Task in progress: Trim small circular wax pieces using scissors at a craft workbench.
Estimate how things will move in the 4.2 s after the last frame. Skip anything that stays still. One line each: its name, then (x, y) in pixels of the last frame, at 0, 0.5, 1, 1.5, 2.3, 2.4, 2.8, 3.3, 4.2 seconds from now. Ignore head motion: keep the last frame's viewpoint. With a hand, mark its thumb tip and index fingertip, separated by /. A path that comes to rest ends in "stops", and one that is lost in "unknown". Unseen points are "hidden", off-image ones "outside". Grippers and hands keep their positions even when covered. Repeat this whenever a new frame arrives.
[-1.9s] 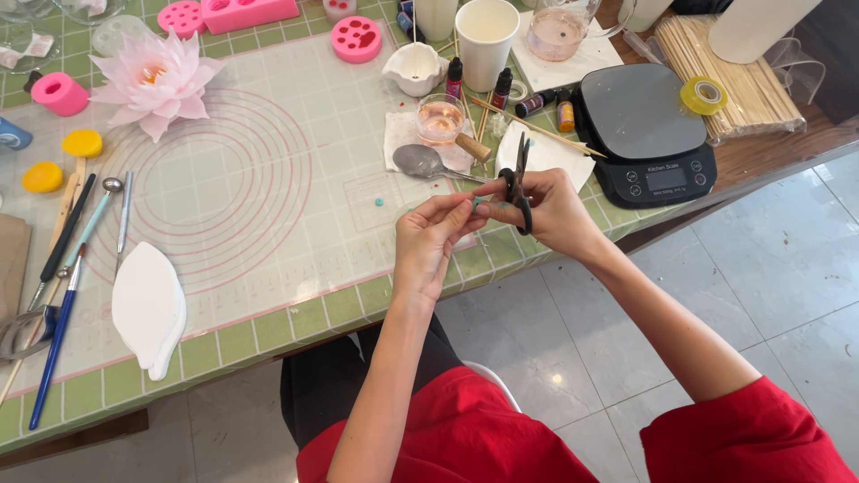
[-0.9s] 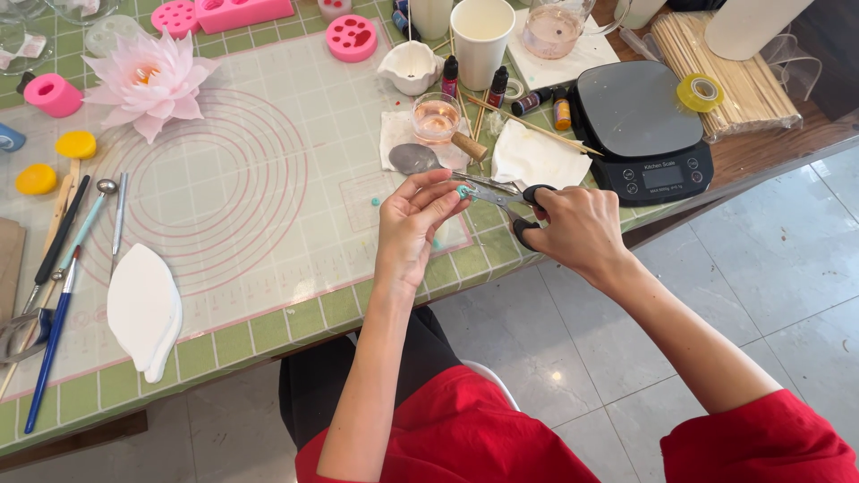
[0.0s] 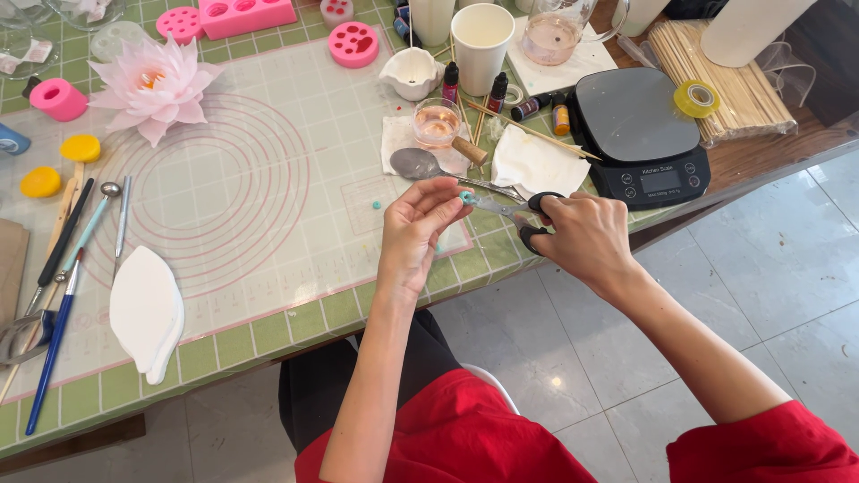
black-handled scissors: (515, 211) (513, 220) (514, 221) (503, 220) (502, 220) (505, 220) (526, 194) (518, 182) (520, 181)
small teal wax ring: (467, 199) (468, 201) (469, 202) (474, 197) (471, 192) (466, 194) (468, 197) (476, 197) (418, 184)
left hand: (456, 203)/(454, 182) (463, 210)/(455, 177) (466, 210)/(457, 177) (465, 206)/(460, 191) (459, 200)/(458, 194) (456, 198)/(455, 191) (455, 197)/(450, 191) (478, 206)/(474, 184) (429, 190)/(417, 182)
right hand: (528, 229)/(552, 223) (544, 242)/(552, 238) (531, 237)/(552, 239) (499, 244)/(536, 254) (498, 233)/(533, 252) (492, 238)/(530, 259) (495, 210)/(481, 216) (492, 193)/(493, 206) (485, 196)/(478, 203)

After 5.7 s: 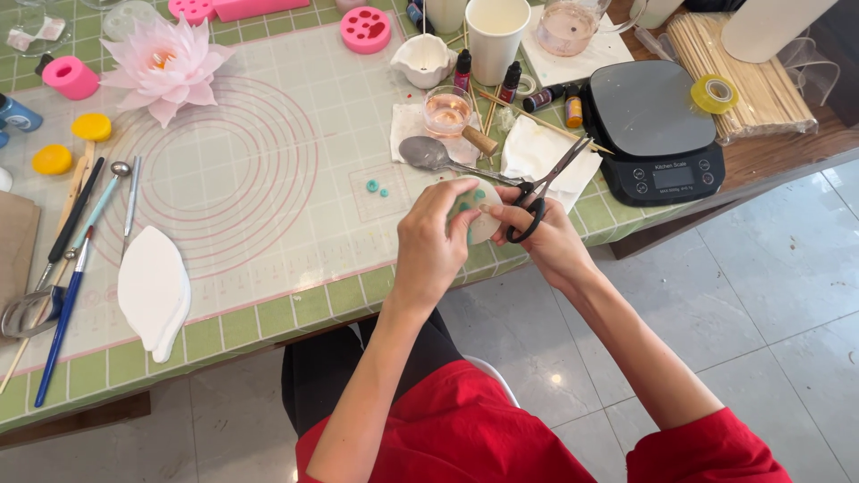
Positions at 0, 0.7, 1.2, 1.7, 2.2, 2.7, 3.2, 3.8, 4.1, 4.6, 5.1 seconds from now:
black-handled scissors: (540, 189) (527, 194) (518, 194) (521, 194) (540, 189) (551, 185) (512, 224) (507, 234) (518, 233) (526, 231) (525, 235)
round translucent silicone mold: (475, 209) (467, 229) (467, 222) (465, 226) (474, 232) stops
small teal wax ring: hidden hidden hidden hidden (466, 188) (488, 196) (487, 176) (493, 181) (503, 177) stops
left hand: (473, 211)/(472, 184) (470, 210)/(464, 203) (453, 194)/(459, 189) (452, 194)/(454, 185) (454, 189)/(454, 171) (490, 201)/(490, 185) (484, 187)/(482, 166) (488, 187)/(487, 170) (502, 186)/(500, 168) (504, 184)/(502, 170) (504, 186)/(504, 174)
right hand: (496, 209)/(486, 195) (485, 219)/(477, 208) (484, 216)/(478, 208) (491, 215)/(481, 210) (499, 202)/(490, 194) (504, 195)/(495, 195) (503, 227)/(501, 272) (496, 244)/(515, 289) (501, 241)/(521, 286) (516, 236)/(532, 285) (509, 246)/(535, 288)

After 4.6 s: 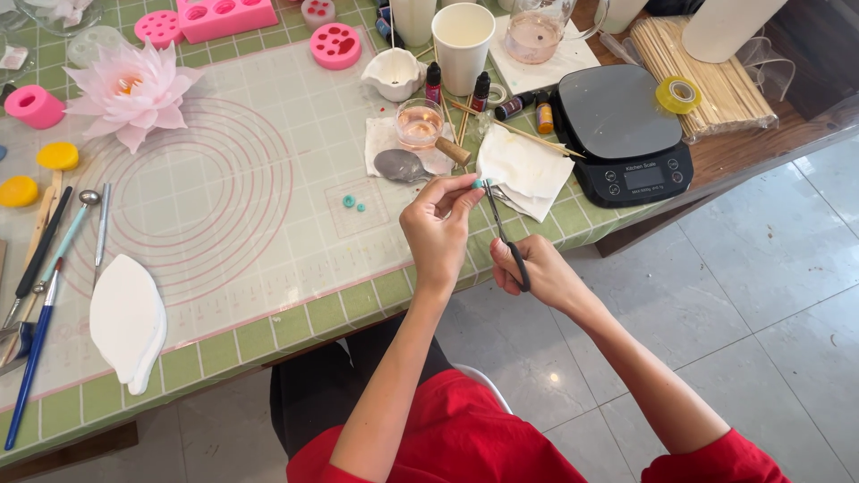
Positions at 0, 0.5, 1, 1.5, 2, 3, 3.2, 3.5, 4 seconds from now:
small teal wax ring: (479, 184) (481, 187) (479, 185) (479, 187) (474, 187) (473, 189) (477, 190) (477, 189) (453, 187)
left hand: (478, 191)/(475, 177) (477, 193)/(477, 181) (474, 189)/(461, 166) (476, 191)/(466, 171) (471, 188)/(457, 166) (468, 192)/(448, 162) (469, 191)/(447, 158) (472, 191)/(440, 147) (449, 190)/(427, 164)

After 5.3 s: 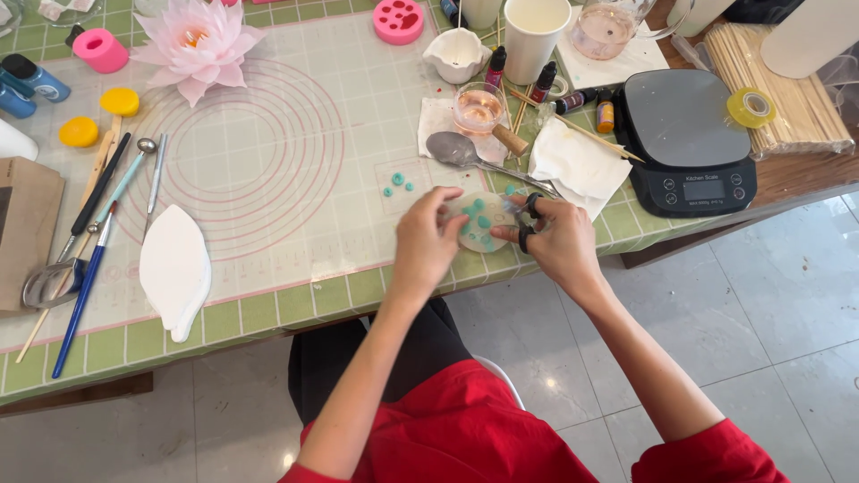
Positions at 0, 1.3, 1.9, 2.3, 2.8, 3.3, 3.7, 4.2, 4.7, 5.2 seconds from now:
black-handled scissors: (525, 209) (582, 203) (575, 198) (568, 201) (537, 192) (568, 193) (577, 179) (558, 181) (543, 225) (526, 212)
round translucent silicone mold: (483, 221) (531, 187) (536, 186) (522, 193) (492, 206) (509, 217) stops
small teal wax ring: hidden (516, 205) (501, 196) (491, 190) (478, 183) (508, 185) (536, 192) (510, 184) (507, 172) (504, 171)
left hand: (463, 217)/(458, 193) (518, 215)/(510, 190) (518, 205)/(513, 194) (501, 197)/(500, 189) (473, 182)/(477, 162) (499, 182)/(500, 165) (526, 187)/(528, 175) (503, 185)/(513, 172) (499, 174)/(508, 159) (499, 178)/(505, 160)
right hand: (492, 234)/(516, 206) (536, 211)/(532, 214) (529, 213)/(523, 210) (520, 213)/(511, 216) (502, 220)/(511, 237) (552, 208)/(532, 205) (547, 202)/(537, 196) (540, 199)/(540, 196) (520, 237)/(540, 261) (509, 243)/(551, 256)

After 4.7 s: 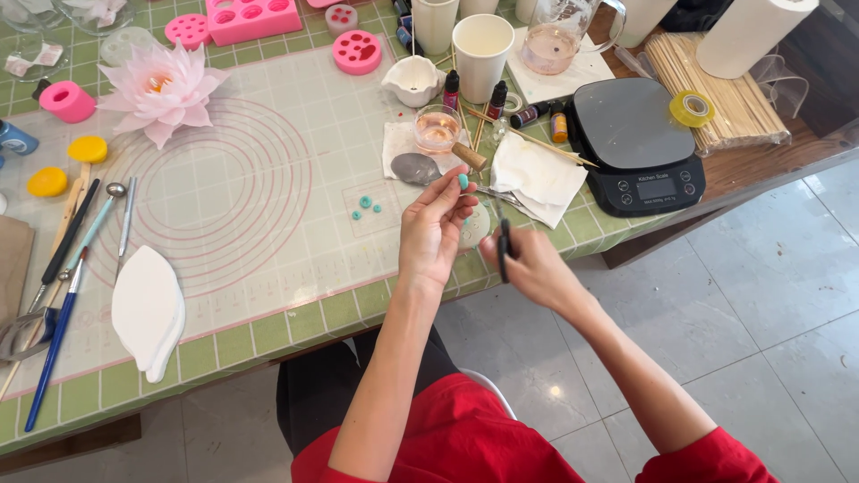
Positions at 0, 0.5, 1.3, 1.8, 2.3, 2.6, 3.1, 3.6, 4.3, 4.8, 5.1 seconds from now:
black-handled scissors: (503, 228) (486, 217) (492, 225) (498, 234) (501, 233) (496, 241) (496, 241) (524, 221) (502, 196) (489, 211) (505, 199)
small teal wax ring: (463, 181) (460, 180) (465, 187) (472, 191) (460, 188) (466, 189) (478, 191) (455, 193) (348, 220) stops
left hand: (456, 183)/(464, 169) (456, 187)/(461, 170) (460, 189)/(469, 180) (464, 190)/(470, 181) (459, 191)/(463, 173) (458, 188)/(465, 176) (466, 191)/(470, 185) (452, 191)/(451, 179) (343, 216)/(347, 208) (449, 227)/(445, 203) (463, 223)/(455, 197)
right hand: (482, 242)/(505, 263) (473, 248)/(514, 258) (481, 251)/(521, 272) (481, 255)/(520, 276) (487, 246)/(520, 285) (487, 249)/(516, 291) (485, 255)/(513, 290) (518, 219)/(523, 272) (489, 225)/(525, 238) (481, 226)/(509, 225) (489, 222)/(504, 215)

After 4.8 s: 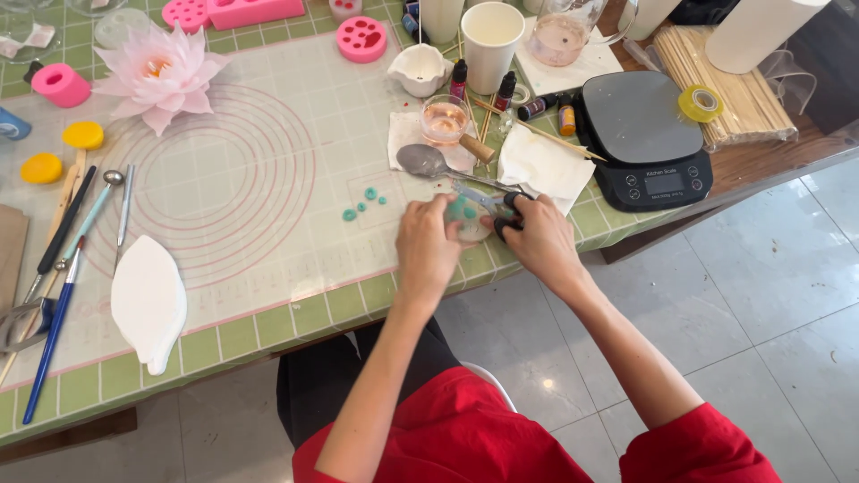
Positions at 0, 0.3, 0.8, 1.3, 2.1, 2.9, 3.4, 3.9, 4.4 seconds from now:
black-handled scissors: (495, 207) (512, 195) (555, 183) (547, 190) (515, 192) (491, 187) (507, 192) (506, 218) (497, 223)
round translucent silicone mold: (468, 216) (480, 211) (493, 190) (486, 199) (462, 212) (460, 227) stops
small teal wax ring: hidden hidden (493, 193) (475, 198) hidden (415, 176) (434, 173) (443, 171) (460, 180)
left hand: (455, 223)/(452, 198) (470, 219)/(462, 192) (476, 217)/(477, 196) (484, 205)/(476, 193) (444, 200)/(439, 206) (405, 182)/(414, 167) (424, 180)/(431, 168) (439, 181)/(436, 167) (459, 189)/(453, 173)
right hand: (487, 222)/(516, 221) (496, 218)/(511, 211) (515, 193)/(498, 187) (499, 208)/(488, 198) (476, 211)/(464, 205) (497, 209)/(515, 204) (517, 222)/(522, 228) (504, 243)/(491, 234) (491, 255)/(526, 260)

